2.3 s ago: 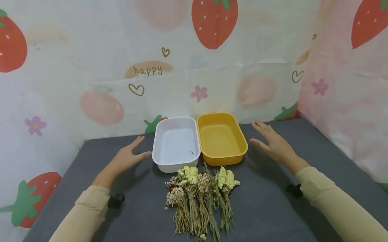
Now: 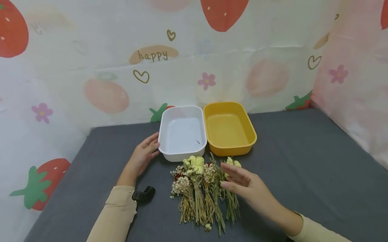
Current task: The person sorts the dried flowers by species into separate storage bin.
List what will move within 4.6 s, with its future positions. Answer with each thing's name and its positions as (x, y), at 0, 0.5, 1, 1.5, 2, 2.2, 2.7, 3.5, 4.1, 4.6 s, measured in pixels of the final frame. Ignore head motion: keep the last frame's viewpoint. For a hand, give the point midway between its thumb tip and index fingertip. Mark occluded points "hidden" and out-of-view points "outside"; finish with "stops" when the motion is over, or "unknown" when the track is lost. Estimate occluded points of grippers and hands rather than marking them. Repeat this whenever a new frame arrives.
pale yellow round-headed dried flower bunch: (196, 179) (196, 179) (196, 179) (196, 179) (196, 180) (196, 180) (196, 179) (211, 149) (221, 132) (220, 122)
right hand: (217, 169) (208, 175) (200, 184) (196, 186) (195, 187) (194, 187) (196, 187) (209, 158) (218, 142) (218, 132)

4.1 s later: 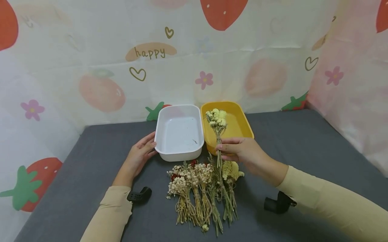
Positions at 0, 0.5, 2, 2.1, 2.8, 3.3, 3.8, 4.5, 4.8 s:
pale yellow round-headed dried flower bunch: (218, 132) (218, 122) (213, 124) (213, 124) stops
right hand: (215, 142) (215, 132) (209, 129) (209, 129) (210, 132) (209, 132) (211, 126) (225, 137) (229, 149)

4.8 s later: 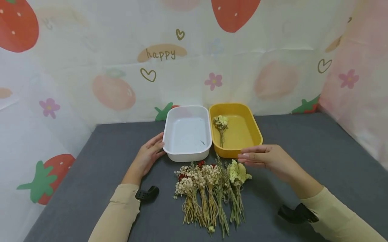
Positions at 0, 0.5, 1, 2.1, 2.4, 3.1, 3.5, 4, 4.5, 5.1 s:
thin dried flower bunch with gray sprigs: (230, 186) (230, 186) (230, 186) (227, 187) (226, 186) (227, 179) (226, 180) (224, 181) (224, 179) (227, 179)
right hand: (237, 151) (234, 167) (232, 181) (225, 188) (224, 186) (226, 183) (224, 185) (221, 187) (221, 185) (223, 184)

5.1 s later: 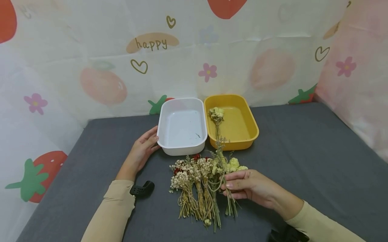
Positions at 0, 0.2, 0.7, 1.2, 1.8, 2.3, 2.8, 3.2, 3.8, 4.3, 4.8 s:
thin dried flower bunch with gray sprigs: (223, 172) (222, 173) (224, 172) (223, 173) (222, 176) (224, 170) (226, 152) (229, 133) (227, 114) (222, 113) (220, 118)
right hand: (219, 178) (219, 179) (220, 176) (217, 179) (215, 185) (220, 177) (222, 162) (225, 142) (223, 120) (219, 117) (216, 121)

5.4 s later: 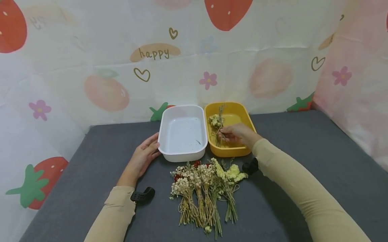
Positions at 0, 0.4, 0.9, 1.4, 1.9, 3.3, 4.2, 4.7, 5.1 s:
right hand: (215, 130) (217, 130) (218, 131) (222, 129) (226, 135) (230, 174) (226, 179) (226, 182) (225, 185)

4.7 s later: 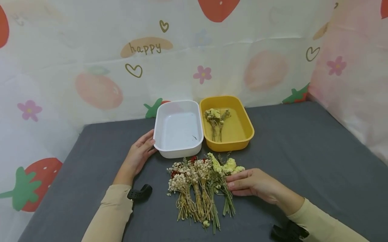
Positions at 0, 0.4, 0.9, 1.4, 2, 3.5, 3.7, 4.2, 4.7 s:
pale yellow long-headed dried flower bunch: (222, 175) (222, 175) (222, 176) (222, 175) (225, 173) (225, 173) (226, 172) (228, 152) (226, 132)
right hand: (223, 177) (223, 180) (222, 182) (223, 181) (223, 179) (224, 178) (225, 177) (227, 158) (225, 138)

